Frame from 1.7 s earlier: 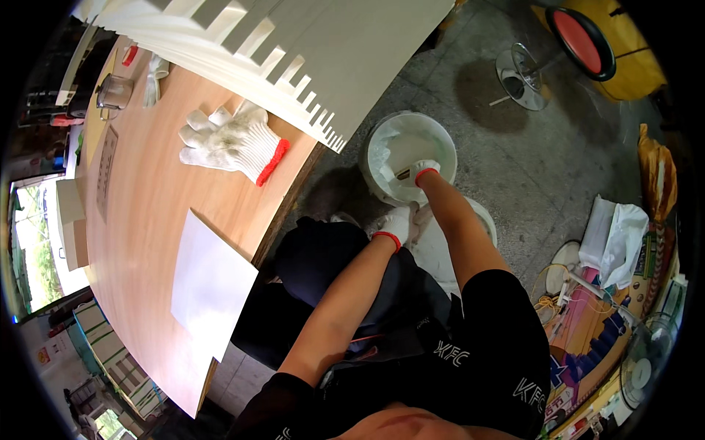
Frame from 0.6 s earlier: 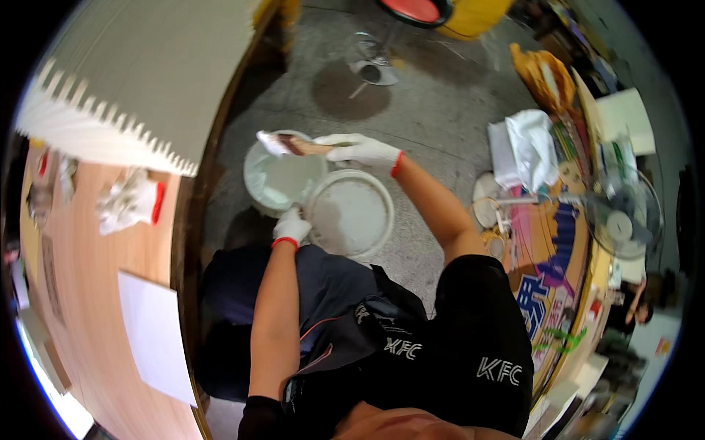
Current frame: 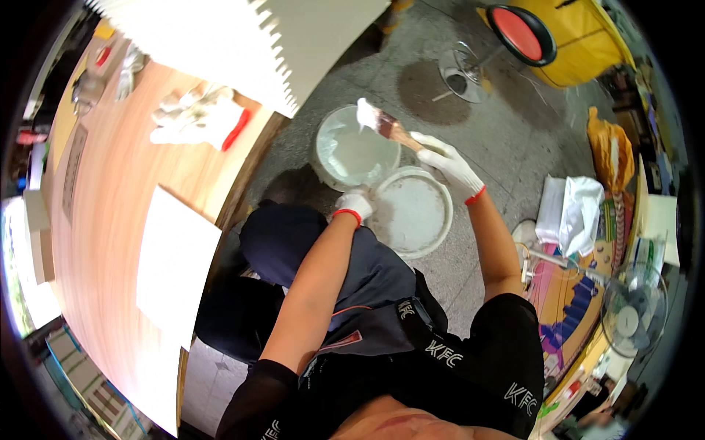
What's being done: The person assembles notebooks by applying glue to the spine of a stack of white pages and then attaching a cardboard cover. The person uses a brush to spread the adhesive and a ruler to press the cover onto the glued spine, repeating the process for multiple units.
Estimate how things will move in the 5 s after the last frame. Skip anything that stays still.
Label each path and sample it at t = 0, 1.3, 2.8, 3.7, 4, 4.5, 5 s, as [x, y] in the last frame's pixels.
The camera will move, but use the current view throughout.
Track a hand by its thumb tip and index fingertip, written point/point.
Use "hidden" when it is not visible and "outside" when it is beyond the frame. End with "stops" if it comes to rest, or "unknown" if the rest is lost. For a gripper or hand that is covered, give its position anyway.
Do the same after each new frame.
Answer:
wide wooden glue brush: [388, 126] [396, 120] [405, 137] hidden hidden hidden hidden
round white bucket lid: [409, 212] [409, 210] [362, 151] stops
left hand: [376, 201]/[366, 191] [376, 203]/[368, 189] [332, 170]/[316, 169] unknown
right hand: [421, 155]/[412, 140] [428, 145]/[418, 142] [428, 163]/[407, 169] unknown

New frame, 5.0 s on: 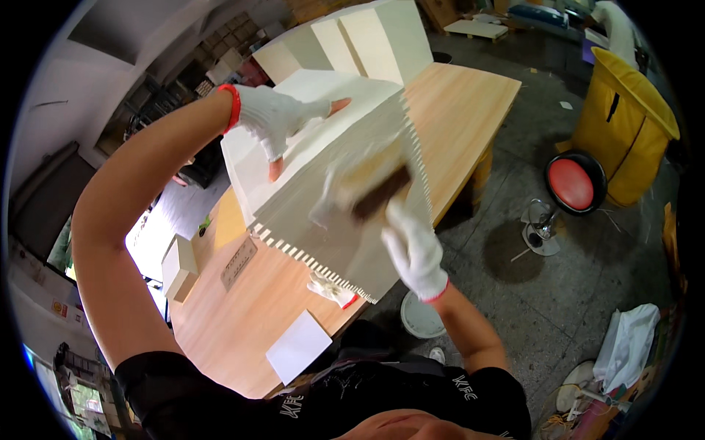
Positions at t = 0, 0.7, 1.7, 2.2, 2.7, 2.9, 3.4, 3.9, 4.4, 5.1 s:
wide wooden glue brush: [380, 194] [374, 246] [355, 198] [365, 176] [397, 161] [403, 196] [416, 210] [389, 244] [342, 213] [373, 259]
right hand: [388, 230]/[391, 206] [385, 268]/[387, 250] [354, 241]/[356, 215] [369, 217]/[373, 189] [409, 200]/[409, 173] [418, 229]/[417, 205] [428, 239]/[430, 215] [397, 272]/[401, 251] [348, 260]/[353, 227] [390, 283]/[380, 266]

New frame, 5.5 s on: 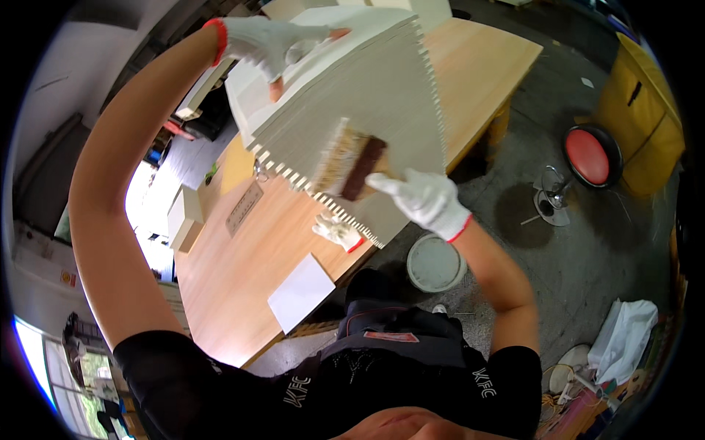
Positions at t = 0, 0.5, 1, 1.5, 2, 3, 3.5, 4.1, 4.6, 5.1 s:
wide wooden glue brush: [362, 168] [422, 146] [411, 168] [337, 243] [366, 207] [495, 61] [471, 53] [526, 74] [499, 87] [356, 198]
right hand: [398, 186]/[381, 176] [437, 175]/[433, 153] [413, 200]/[423, 174] [360, 278]/[350, 254] [381, 236]/[374, 214] [539, 85]/[506, 67] [518, 80]/[487, 59] [554, 107]/[537, 86] [530, 117]/[508, 100] [347, 248]/[368, 208]

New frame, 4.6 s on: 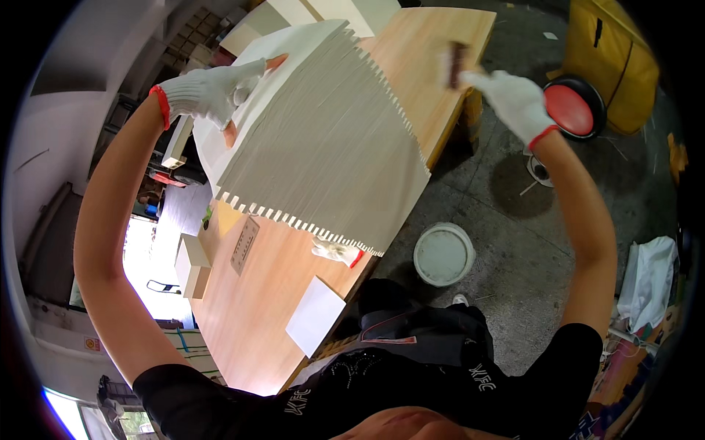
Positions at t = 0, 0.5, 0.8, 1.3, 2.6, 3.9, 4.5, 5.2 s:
wide wooden glue brush: [454, 66] [337, 216] [328, 187] [288, 241] [317, 193] [460, 243] [436, 257] [433, 261]
pad of cream-white pages: [259, 90] [259, 90] [259, 90] [259, 90] [259, 90] hidden [248, 98] [276, 232]
left hand: [225, 151]/[277, 62] [222, 141]/[271, 62] [224, 145]/[270, 64] [234, 144]/[282, 65] [223, 147]/[279, 60] [184, 159]/[180, 130] [209, 144]/[212, 125] [166, 148]/[169, 157]
right hand: [494, 87]/[467, 76] [339, 267]/[351, 224] [348, 259]/[342, 210] [324, 283]/[299, 261] [385, 173]/[345, 195] [477, 250]/[474, 230] [457, 278]/[461, 259] [378, 290]/[370, 276]

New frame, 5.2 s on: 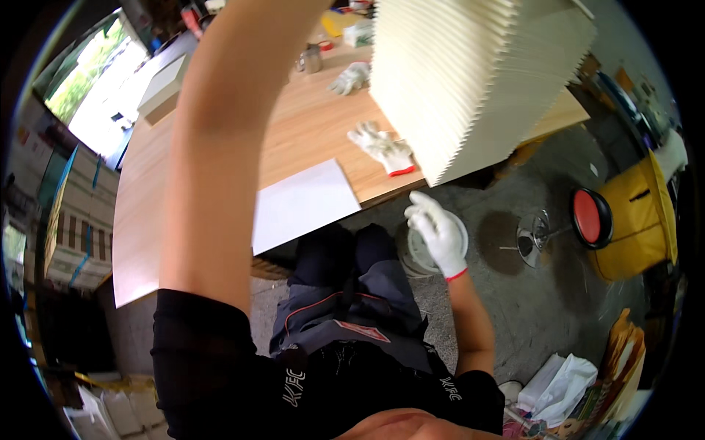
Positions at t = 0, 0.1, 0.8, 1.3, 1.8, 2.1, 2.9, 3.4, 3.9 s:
pad of cream-white pages: [388, 63] [369, 78] [287, 158] [282, 164] stops
left hand: outside outside [247, 210]/[245, 197] [255, 238]/[236, 218] [264, 244]/[248, 229] [264, 243]/[248, 229] [263, 244]/[247, 229] [279, 253]/[272, 219] [256, 242]/[241, 227]
right hand: [416, 216]/[414, 197] [420, 179]/[412, 163] [343, 147]/[346, 148] [347, 180]/[356, 152] [347, 201]/[356, 171] [346, 202]/[355, 171] [347, 201]/[356, 171] [348, 200]/[358, 165] [350, 198]/[359, 174]

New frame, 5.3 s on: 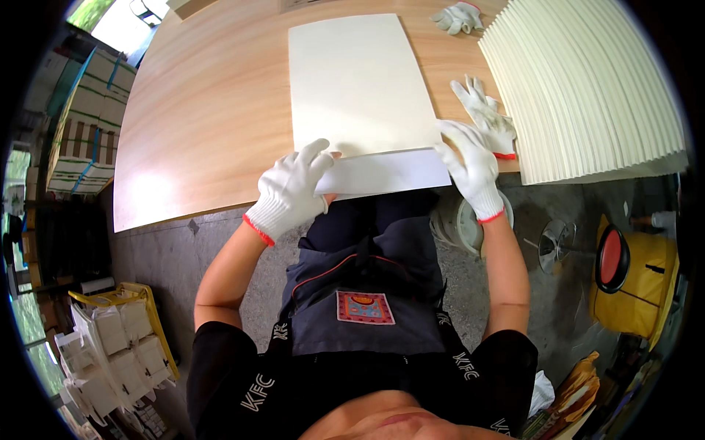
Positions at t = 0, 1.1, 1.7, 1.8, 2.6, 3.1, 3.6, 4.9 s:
spare white glove with red cuff: [486, 114] [486, 114] [411, 142] [386, 145] [434, 144] [506, 146] stops
pad of cream-white pages: [358, 88] [359, 75] [354, 72] [357, 69] [352, 73] [359, 82] [345, 71] [191, 157]
printed kraft cover strip with white back: [380, 173] [369, 139] [353, 142] [351, 143] [361, 140] [369, 136] [353, 115] [196, 211]
left hand: [328, 199]/[333, 161] [322, 147]/[368, 122] [327, 142]/[375, 135] [334, 135]/[377, 127] [327, 132]/[384, 136] [315, 176]/[333, 172] [312, 124]/[320, 126] outside
right hand: [435, 149]/[443, 125] [398, 130]/[416, 126] [428, 155]/[425, 146] [406, 155]/[402, 147] [447, 149]/[448, 140] [430, 123]/[437, 92] [412, 94]/[419, 81] [332, 192]/[334, 156]

